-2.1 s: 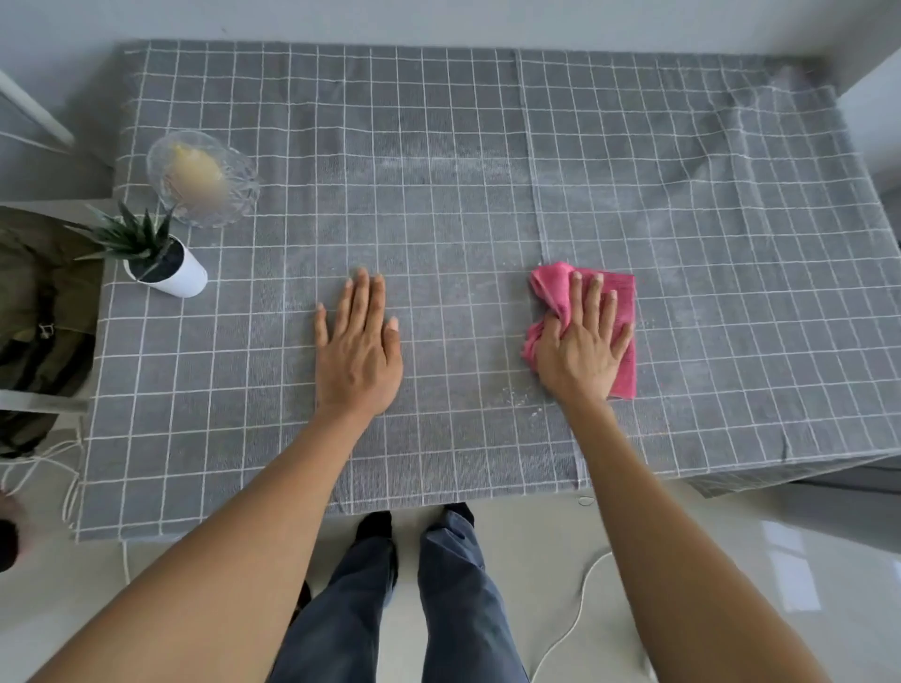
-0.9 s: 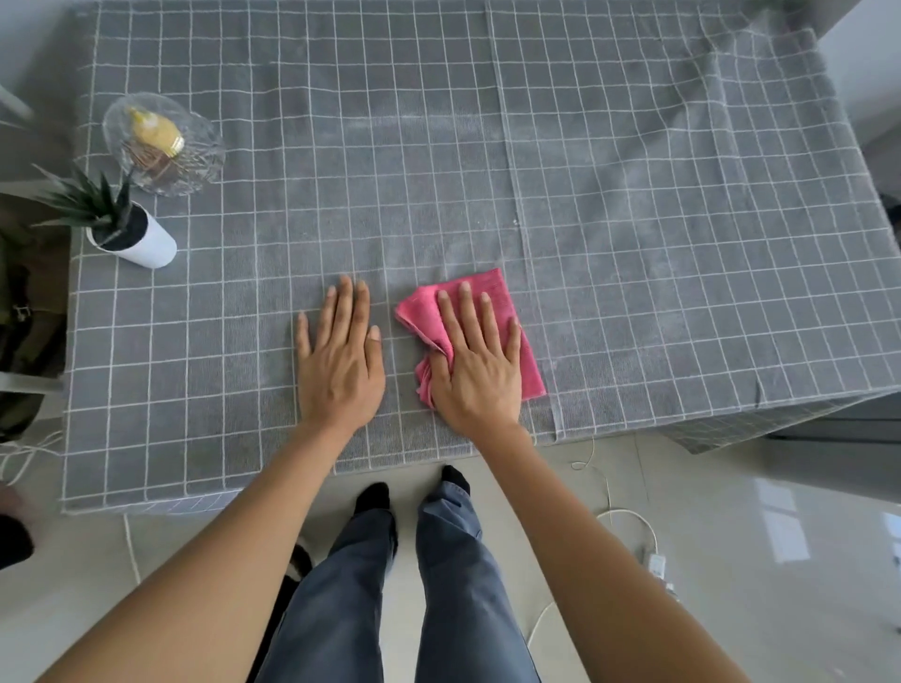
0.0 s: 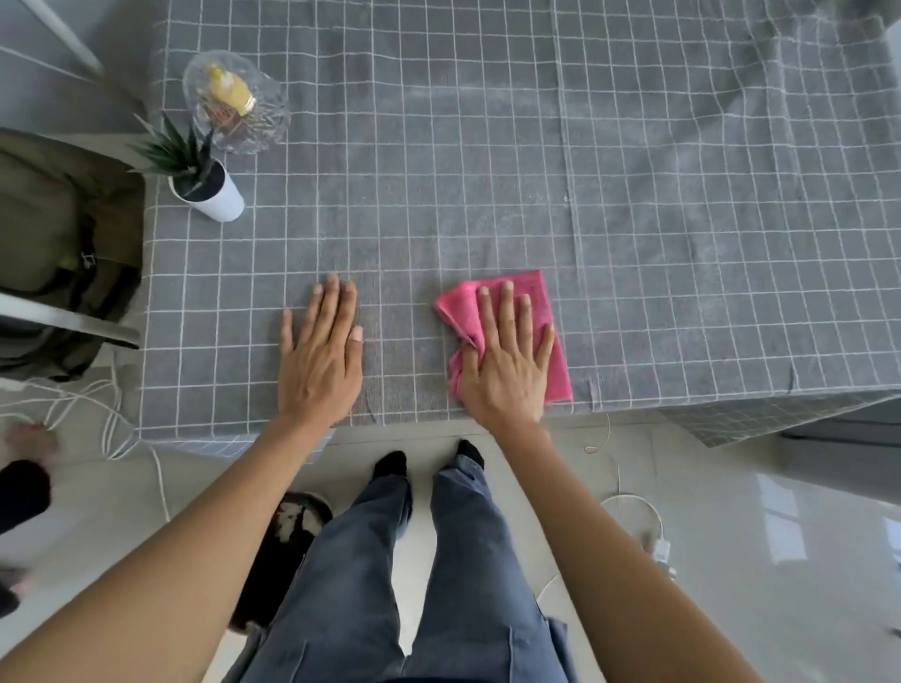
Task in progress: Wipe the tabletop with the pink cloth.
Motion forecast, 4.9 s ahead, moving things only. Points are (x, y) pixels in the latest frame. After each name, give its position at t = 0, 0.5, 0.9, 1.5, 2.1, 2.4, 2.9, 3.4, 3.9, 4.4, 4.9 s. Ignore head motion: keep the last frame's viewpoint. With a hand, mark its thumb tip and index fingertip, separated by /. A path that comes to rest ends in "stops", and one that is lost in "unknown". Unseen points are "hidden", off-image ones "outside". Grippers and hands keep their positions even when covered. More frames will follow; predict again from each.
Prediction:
pink cloth: (504, 337) (535, 351) (616, 357) (557, 336) (546, 298) (600, 272) (530, 240) (616, 236) (547, 231) (637, 219) (447, 141)
left hand: (353, 328)/(342, 282) (349, 327)/(342, 282) (349, 329)/(341, 284) (348, 329)/(341, 283) (407, 253)/(394, 212) (423, 229)/(408, 187) (423, 230)/(409, 188) (418, 228)/(407, 187) (417, 229)/(408, 187) (404, 213)/(391, 175) (339, 174)/(320, 135)
right hand: (475, 342)/(494, 287) (512, 357)/(521, 307) (589, 351)/(617, 304) (534, 336)/(546, 287) (517, 297)/(534, 247) (579, 260)/(599, 216) (498, 233)/(515, 187) (592, 224)/(609, 182) (524, 229)/(526, 183) (618, 196)/(647, 163) (411, 132)/(421, 84)

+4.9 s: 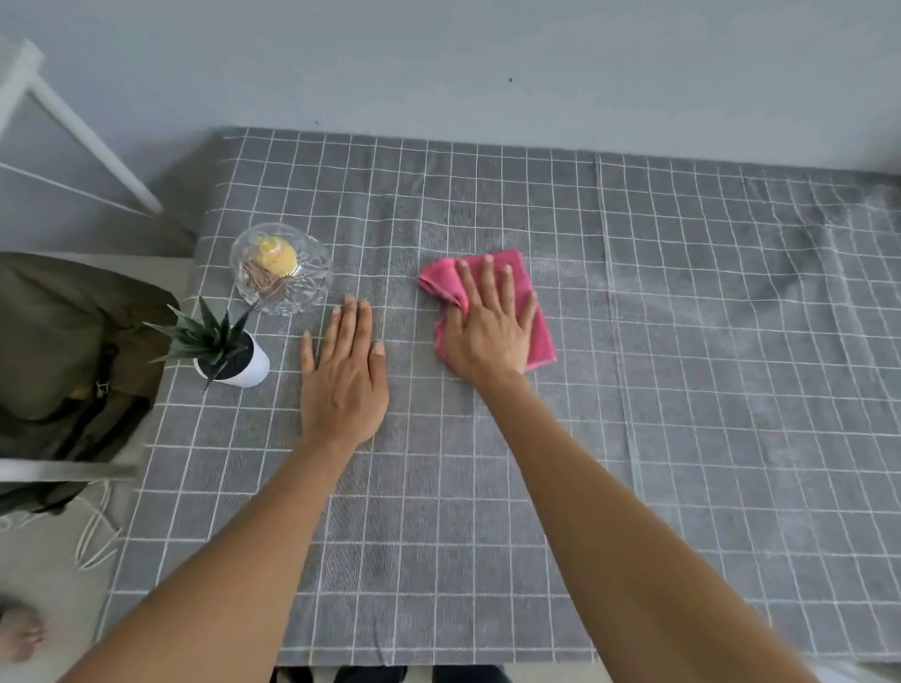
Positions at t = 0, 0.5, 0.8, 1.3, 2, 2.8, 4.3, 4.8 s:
pink cloth: (489, 310) (584, 300) (521, 296) (582, 308) (554, 324) (606, 369) (765, 464) (802, 492)
left hand: (374, 344)/(358, 301) (371, 345)/(357, 300) (373, 346)/(356, 302) (372, 345)/(356, 302) (374, 345)/(358, 302) (515, 390)/(496, 342) (571, 440)/(551, 387) (567, 436)/(549, 385)
right hand: (452, 301)/(466, 255) (559, 288)/(575, 248) (490, 279)/(513, 240) (558, 298)/(571, 255) (530, 318)/(533, 275) (577, 367)/(577, 322) (732, 450)/(754, 399) (779, 484)/(788, 429)

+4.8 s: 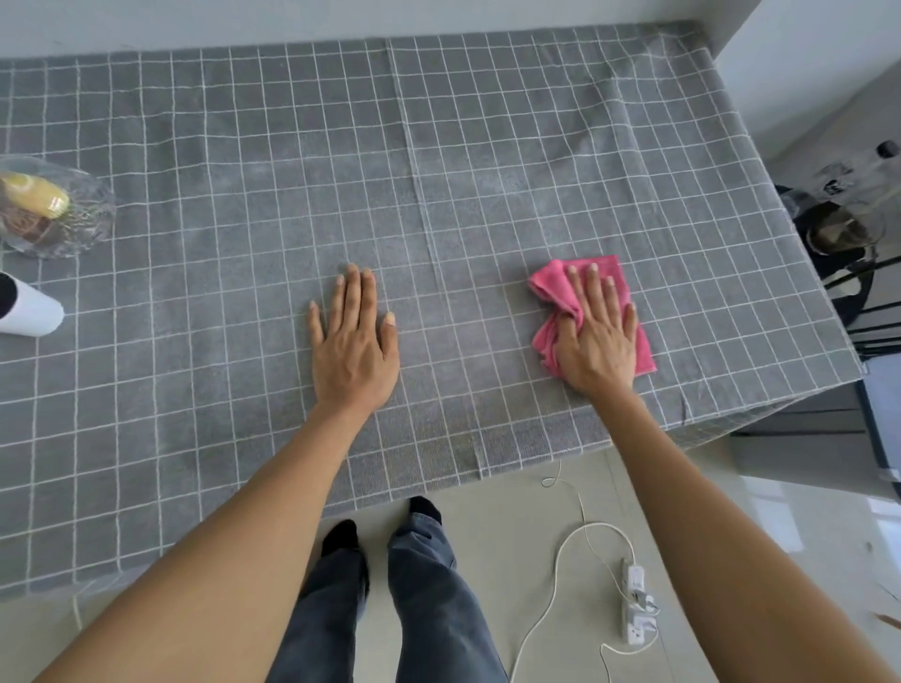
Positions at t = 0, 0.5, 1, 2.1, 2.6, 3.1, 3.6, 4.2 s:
pink cloth: (591, 315) (467, 374) (527, 352) (487, 368) (492, 354) (577, 307) (739, 263) (715, 333)
left hand: (384, 315)/(361, 272) (331, 385)/(308, 337) (331, 385)/(310, 339) (464, 430)/(432, 371) (505, 446)/(468, 369) (528, 306)/(530, 252) (692, 259)/(688, 231) (680, 385)/(672, 332)
right hand: (570, 313)/(579, 266) (434, 377)/(446, 321) (502, 351)/(510, 299) (526, 421)/(527, 358) (546, 383)/(535, 332) (624, 308)/(612, 259) (801, 241)/(781, 190) (768, 374)/(745, 324)

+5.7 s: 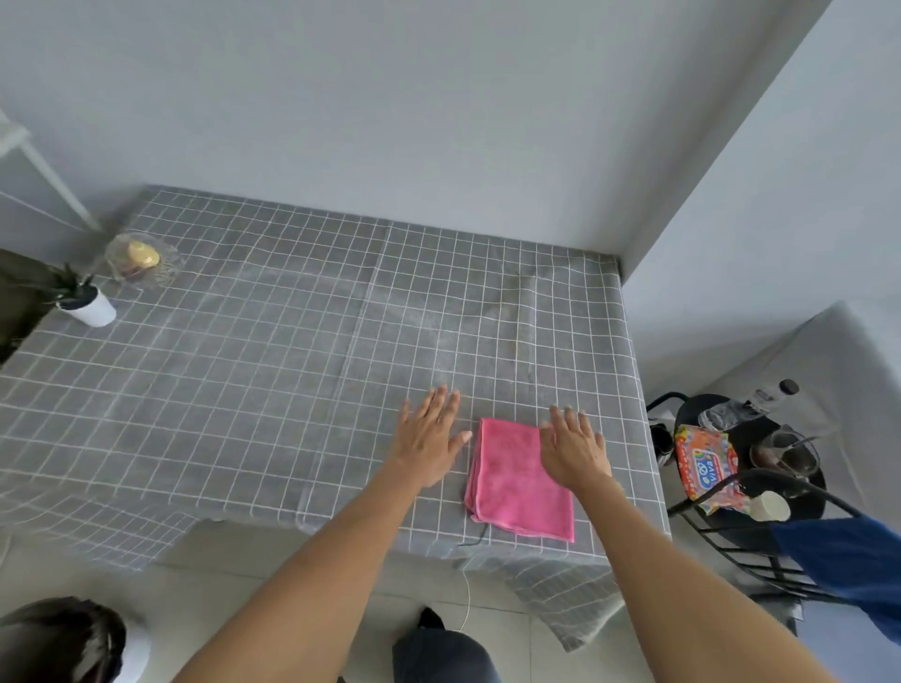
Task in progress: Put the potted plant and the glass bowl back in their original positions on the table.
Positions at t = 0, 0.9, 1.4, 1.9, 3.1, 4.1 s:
small plant in white pot: (82, 300) (82, 300) (82, 300) (82, 300) (98, 291) (310, 282)
glass bowl with small items: (144, 260) (144, 260) (144, 260) (144, 260) (203, 267) (402, 285)
left hand: (467, 427)/(454, 387) (68, 431)/(43, 401) (75, 353)/(37, 332) (110, 315)/(48, 293) (121, 297)/(75, 272) (320, 292)/(300, 264)
right hand: (545, 424)/(555, 403) (202, 383)/(226, 350) (166, 300)/(183, 272) (134, 278)/(156, 230) (178, 288)/(213, 242) (376, 297)/(423, 266)

